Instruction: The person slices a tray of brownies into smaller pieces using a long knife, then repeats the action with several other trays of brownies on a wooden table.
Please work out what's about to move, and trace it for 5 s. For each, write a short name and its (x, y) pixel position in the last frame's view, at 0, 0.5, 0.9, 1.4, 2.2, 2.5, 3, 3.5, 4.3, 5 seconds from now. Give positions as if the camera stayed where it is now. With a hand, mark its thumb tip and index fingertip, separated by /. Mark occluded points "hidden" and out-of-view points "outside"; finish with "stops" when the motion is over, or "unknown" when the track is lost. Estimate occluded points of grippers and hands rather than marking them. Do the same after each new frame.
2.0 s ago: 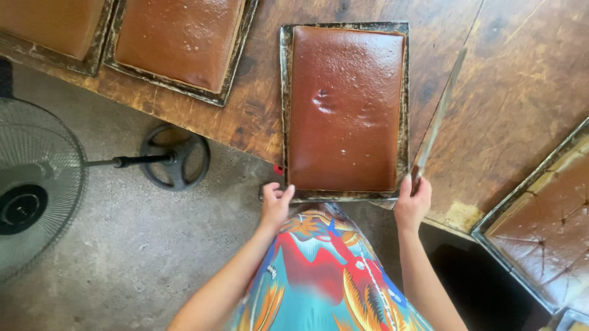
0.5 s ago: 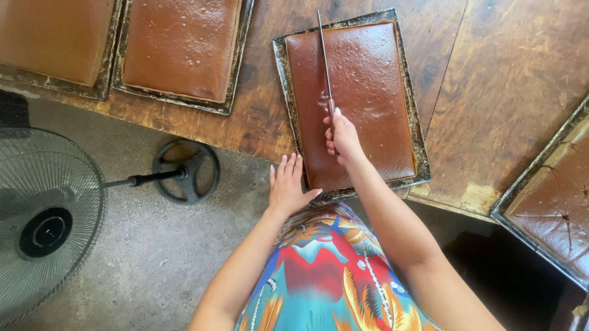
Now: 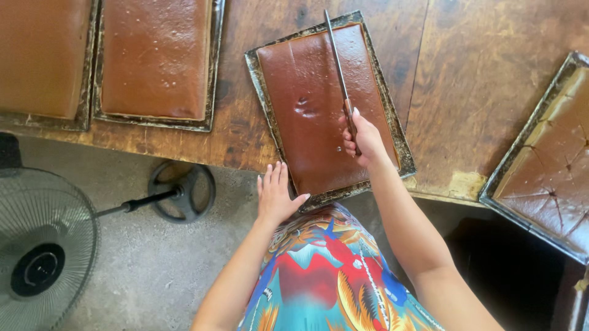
long knife with wooden handle: (342, 85) (342, 86) (305, 94) (305, 95) (308, 90) (308, 95) (315, 109) (323, 138) (325, 152) (330, 171)
right hand: (356, 111)/(343, 122) (353, 113)/(341, 124) (320, 120)/(309, 132) (320, 121)/(309, 132) (321, 118)/(313, 130) (322, 122)/(313, 136) (328, 135)/(319, 149) (335, 159)/(326, 171) (339, 176)/(330, 186) (345, 202)/(336, 209)

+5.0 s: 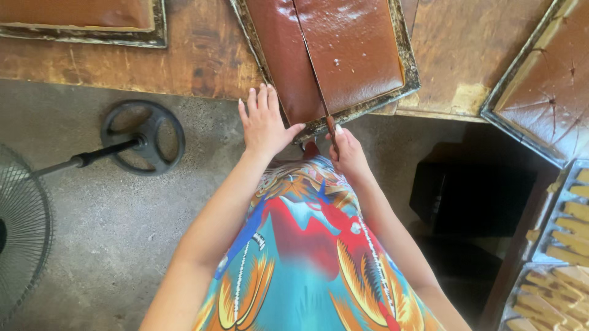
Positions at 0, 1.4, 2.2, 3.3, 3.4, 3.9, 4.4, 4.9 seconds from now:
long knife with wooden handle: (321, 96) (402, 41) outside outside outside (352, 47) (351, 60) (348, 48)
left hand: (300, 128)/(269, 85) (303, 139)/(265, 90) (303, 140)/(265, 91) (303, 136)/(263, 88) stops
right hand: (340, 131)/(330, 140) (418, 88)/(400, 101) (362, 6)/(346, 26) (350, 14)/(340, 33) (353, 27)/(342, 46) (368, 77)/(356, 91) (367, 95)/(355, 108) (365, 86)/(355, 100)

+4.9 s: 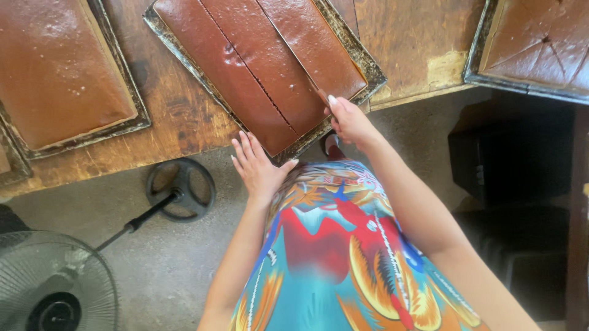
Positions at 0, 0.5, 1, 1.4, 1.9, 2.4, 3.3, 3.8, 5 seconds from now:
long knife with wooden handle: (307, 75) (410, 189) (398, 103) (333, 85) (273, 67) (267, 67) (272, 67) (276, 72) (295, 103)
metal tray of brownies: (262, 57) (261, 54) (287, 45) (286, 38) (303, 34) stops
left hand: (296, 163)/(247, 133) (289, 161)/(243, 139) (300, 139)/(295, 133) (195, 108)/(186, 99) (268, 159)/(262, 152) (264, 168)/(257, 159) (286, 134)/(250, 111) (286, 132)/(251, 109) (285, 129)/(249, 107)
right hand: (336, 104)/(332, 117) (444, 222)/(431, 231) (425, 151)/(408, 159) (366, 129)/(353, 139) (305, 102)/(295, 114) (297, 95)/(290, 109) (299, 99)/(294, 111) (305, 103)/(300, 118) (318, 130)/(314, 144)

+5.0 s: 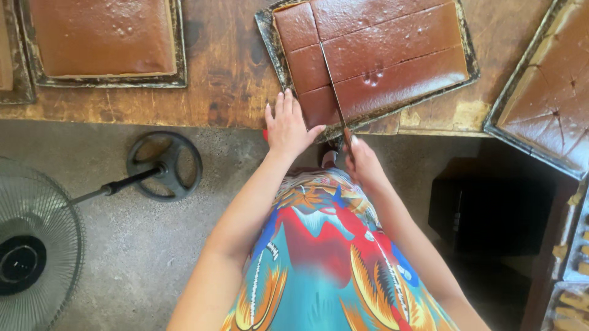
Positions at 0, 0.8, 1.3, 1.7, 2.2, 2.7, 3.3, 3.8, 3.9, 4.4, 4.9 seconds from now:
long knife with wooden handle: (339, 107) (408, 136) (366, 52) (368, 57) (367, 60) (363, 59) (360, 50) (356, 66) (365, 100) (423, 173) (403, 28)
left hand: (322, 129)/(293, 98) (324, 130)/(295, 92) (320, 147)/(287, 105) (329, 140)/(297, 98) (349, 126)/(321, 79) (351, 121)/(323, 73) (348, 121)/(320, 74) (352, 119)/(332, 64) (354, 119)/(334, 65) (353, 137)/(347, 85) (351, 138)/(321, 85)
right hand: (355, 138)/(345, 150) (425, 182)/(407, 190) (384, 92)/(371, 102) (388, 95)/(373, 107) (385, 101)/(373, 114) (380, 97)/(371, 110) (377, 89)/(367, 102) (376, 111)/(366, 124) (380, 132)/(375, 138) (445, 216)/(426, 227) (420, 71)/(402, 83)

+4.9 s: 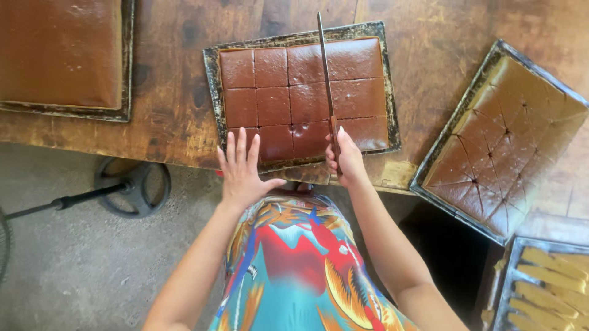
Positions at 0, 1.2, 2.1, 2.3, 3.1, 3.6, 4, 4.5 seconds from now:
long knife with wooden handle: (329, 94) (336, 115) (334, 111) (331, 106) (334, 227) (370, 136) (359, 94) (359, 99)
left hand: (284, 183)/(255, 134) (315, 165)/(303, 111) (315, 161)/(302, 107) (315, 162)/(302, 109) (316, 159)/(313, 107) (325, 168)/(328, 117) (313, 163)/(304, 114) (316, 161)/(304, 115)
right hand: (345, 130)/(331, 138) (346, 152)/(335, 162) (343, 152)/(333, 163) (339, 145)/(330, 154) (340, 242)/(333, 238) (374, 185)/(358, 190) (366, 129)/(353, 138) (368, 133)/(354, 141)

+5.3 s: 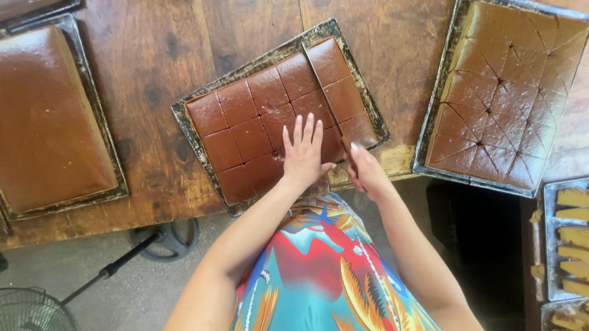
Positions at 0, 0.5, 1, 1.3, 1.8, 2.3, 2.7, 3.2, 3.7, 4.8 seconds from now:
long knife with wooden handle: (332, 112) (327, 108) (339, 139) (341, 144) (349, 172) (398, 142) (384, 53) (382, 100) (343, 217) (322, 229)
metal tray of brownies: (282, 118) (282, 118) (282, 118) (282, 118) (282, 118) (282, 118) (286, 117) (271, 130) (250, 143) (246, 141)
left hand: (332, 168)/(319, 120) (334, 167)/(321, 119) (334, 164)/(321, 120) (334, 163)/(320, 120) (330, 167)/(319, 121) (321, 164)/(304, 120) (239, 189)/(214, 164) (251, 197)/(233, 170) (300, 235)/(304, 214) (302, 228)/(297, 216)
right hand: (354, 145)/(345, 158) (350, 143)/(342, 155) (361, 166)/(353, 180) (360, 172)/(353, 182) (367, 193)/(359, 198) (397, 200)/(391, 203) (382, 89)/(391, 94) (372, 150)/(380, 154) (342, 240)/(341, 240) (350, 266)/(339, 273)

